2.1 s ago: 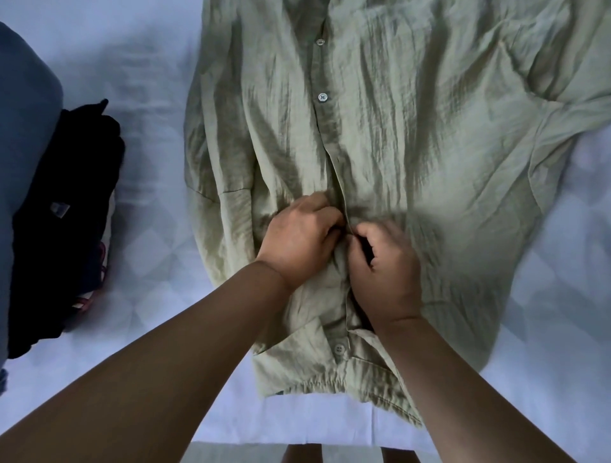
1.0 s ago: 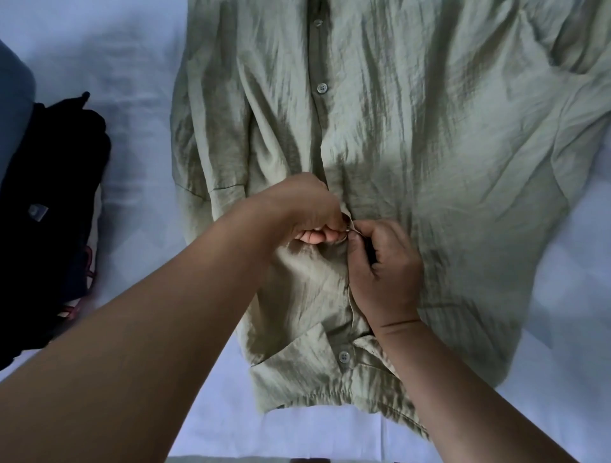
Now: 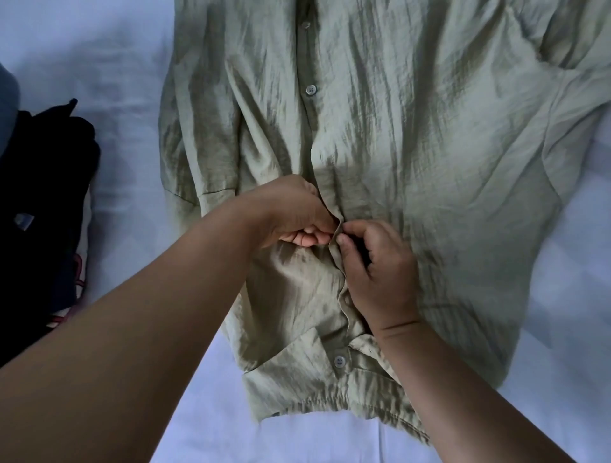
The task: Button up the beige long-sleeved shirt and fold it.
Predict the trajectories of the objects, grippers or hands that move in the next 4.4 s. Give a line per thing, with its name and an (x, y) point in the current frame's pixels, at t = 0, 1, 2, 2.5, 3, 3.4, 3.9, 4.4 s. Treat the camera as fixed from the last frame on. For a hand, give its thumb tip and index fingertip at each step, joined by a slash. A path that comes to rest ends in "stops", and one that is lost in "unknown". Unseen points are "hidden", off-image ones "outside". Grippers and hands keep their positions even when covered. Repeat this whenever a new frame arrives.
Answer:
beige long-sleeved button shirt: (365, 160) (365, 159) (365, 138) (365, 128) stops
left hand: (335, 234)/(335, 229) (332, 219)/(325, 227) (293, 162)/(315, 146) (328, 161)/(328, 163) (322, 166)/(324, 159) (330, 169)/(329, 159) (338, 158)/(332, 164) (329, 164)/(322, 161)
right hand: (346, 231)/(345, 231) (341, 229)/(345, 233) (330, 187)/(334, 160) (343, 162)/(347, 168) (338, 164)/(340, 169) (341, 161)/(339, 164) (338, 169)/(340, 171) (340, 165)/(339, 171)

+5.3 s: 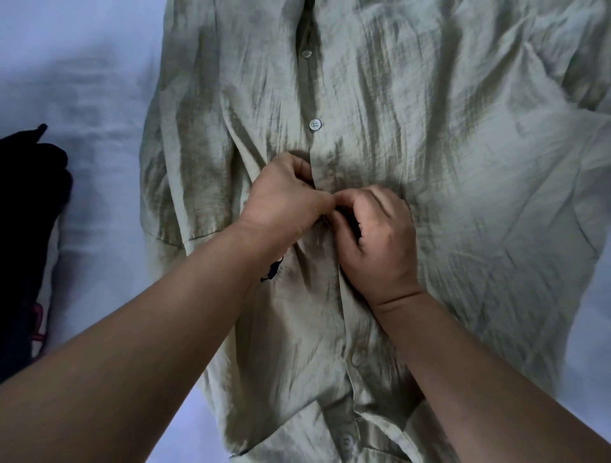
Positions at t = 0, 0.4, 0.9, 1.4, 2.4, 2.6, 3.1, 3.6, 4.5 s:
beige long-sleeved button shirt: (368, 172) (366, 172) (365, 173) (365, 169) (382, 196) (394, 208) (420, 332) (394, 278) (388, 277)
left hand: (336, 205)/(323, 181) (335, 194)/(316, 170) (331, 200)/(316, 174) (322, 178)/(319, 176) (216, 460)/(251, 395) (205, 423)/(234, 402) outside (196, 251)/(186, 218) (223, 277)/(234, 262)
right hand: (337, 204)/(336, 200) (335, 207)/(337, 205) (332, 204)/(335, 205) (339, 199)/(342, 200) outside/(469, 407) (524, 434)/(497, 413) outside (448, 363)/(419, 344) (323, 156)/(324, 140)

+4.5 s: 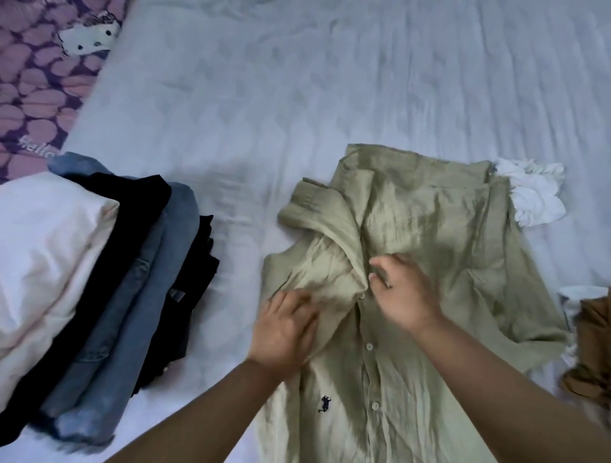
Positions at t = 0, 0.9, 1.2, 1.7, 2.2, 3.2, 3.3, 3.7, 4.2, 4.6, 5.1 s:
beige long-sleeved button shirt: (396, 334) (416, 300) (416, 309) (399, 316) (394, 285) (385, 265) (389, 262) (397, 269) (413, 266) (430, 277) (471, 301)
left hand: (317, 321)/(318, 313) (344, 291)/(329, 287) (372, 324)/(367, 296) (317, 296)/(256, 271) (315, 212)/(299, 193) (310, 169)/(289, 146) (339, 173)/(315, 157) (439, 233)/(435, 204) (433, 198)/(430, 182) (457, 226)/(440, 197) (546, 287)/(543, 263)
right hand: (371, 271)/(370, 261) (428, 202)/(450, 171) (432, 232)/(437, 206) (426, 234)/(429, 211) (443, 192)/(442, 193) (452, 156)/(457, 148) (470, 168)/(471, 171) (485, 200)/(493, 183) (492, 199)/(514, 197) (564, 185)/(553, 177) outside

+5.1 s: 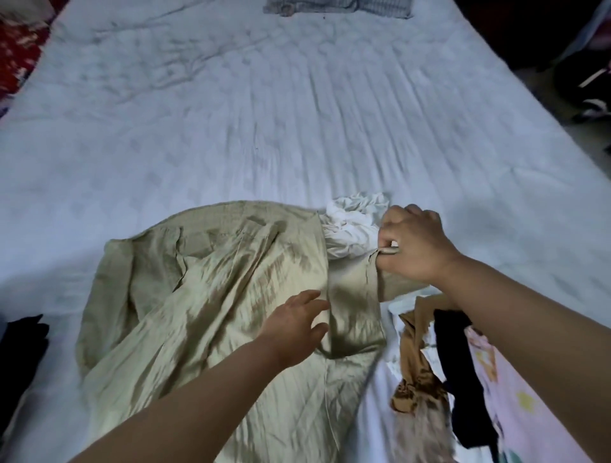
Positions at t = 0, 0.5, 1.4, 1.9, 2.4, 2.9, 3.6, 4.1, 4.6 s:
beige long-sleeved button shirt: (239, 353) (175, 430) (203, 372) (206, 370) (199, 376) (218, 363) (228, 370) (217, 394) (229, 413)
left hand: (327, 318)/(332, 294) (231, 386)/(238, 366) (156, 375)/(164, 357) (154, 331)/(162, 305) (121, 342)/(126, 333) (144, 321)/(141, 307) outside/(197, 420) outside outside
right hand: (380, 257)/(382, 254) (278, 271)/(276, 276) (288, 378)/(293, 383) (304, 425)/(298, 420) (258, 439)/(272, 451) (287, 364)/(298, 355) outside/(337, 444) outside/(318, 448) outside

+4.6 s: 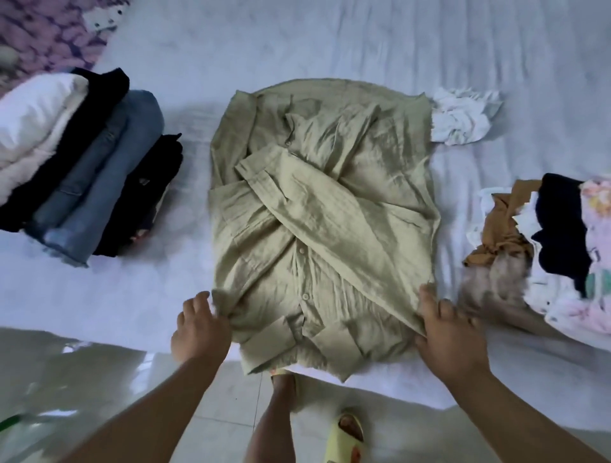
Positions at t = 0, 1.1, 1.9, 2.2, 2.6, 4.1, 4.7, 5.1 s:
beige long-sleeved button shirt: (325, 224) (323, 222) (314, 208) (315, 174) (318, 170) (273, 155) (250, 160) (262, 182)
left hand: (220, 305)/(207, 296) (213, 322)/(231, 307) (201, 241)/(202, 245) (206, 143)/(210, 157) (234, 112)/(226, 116) (229, 177)/(224, 161) (200, 175)/(208, 180) (217, 251)/(235, 206)
right hand: (420, 354)/(430, 299) (401, 330)/(384, 329) (403, 249)/(403, 244) (397, 139)/(398, 154) (387, 121)/(406, 113) (274, 115)/(272, 106) (293, 189)/(275, 179) (323, 245)/(288, 201)

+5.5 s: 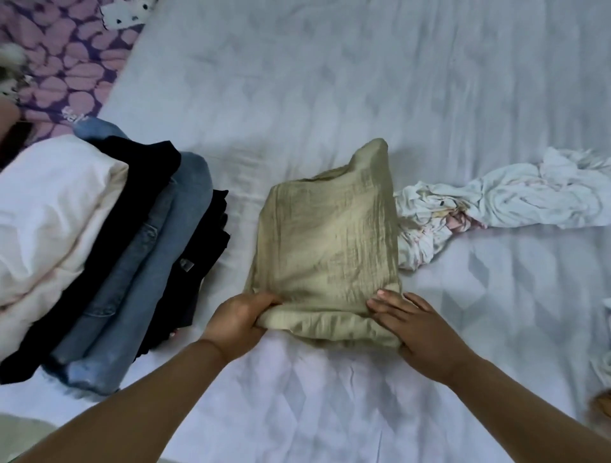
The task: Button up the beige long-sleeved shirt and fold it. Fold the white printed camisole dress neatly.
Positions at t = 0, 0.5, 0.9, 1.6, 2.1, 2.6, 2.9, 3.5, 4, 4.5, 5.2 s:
beige long-sleeved button shirt: (327, 258) (351, 351) (335, 329) (335, 330) (345, 367) (408, 392) outside outside outside outside outside
left hand: (262, 321)/(283, 302) (273, 333)/(282, 341) (259, 278)/(247, 266) (309, 333)/(275, 296) (317, 362)/(306, 318) (358, 384)/(345, 309) outside outside outside outside (610, 370)/(575, 340)
right hand: (396, 330)/(364, 308) (424, 312)/(420, 326) (400, 262)/(410, 253) (362, 317)/(385, 272) (377, 350)/(398, 309) (495, 392)/(513, 312) outside outside outside outside outside

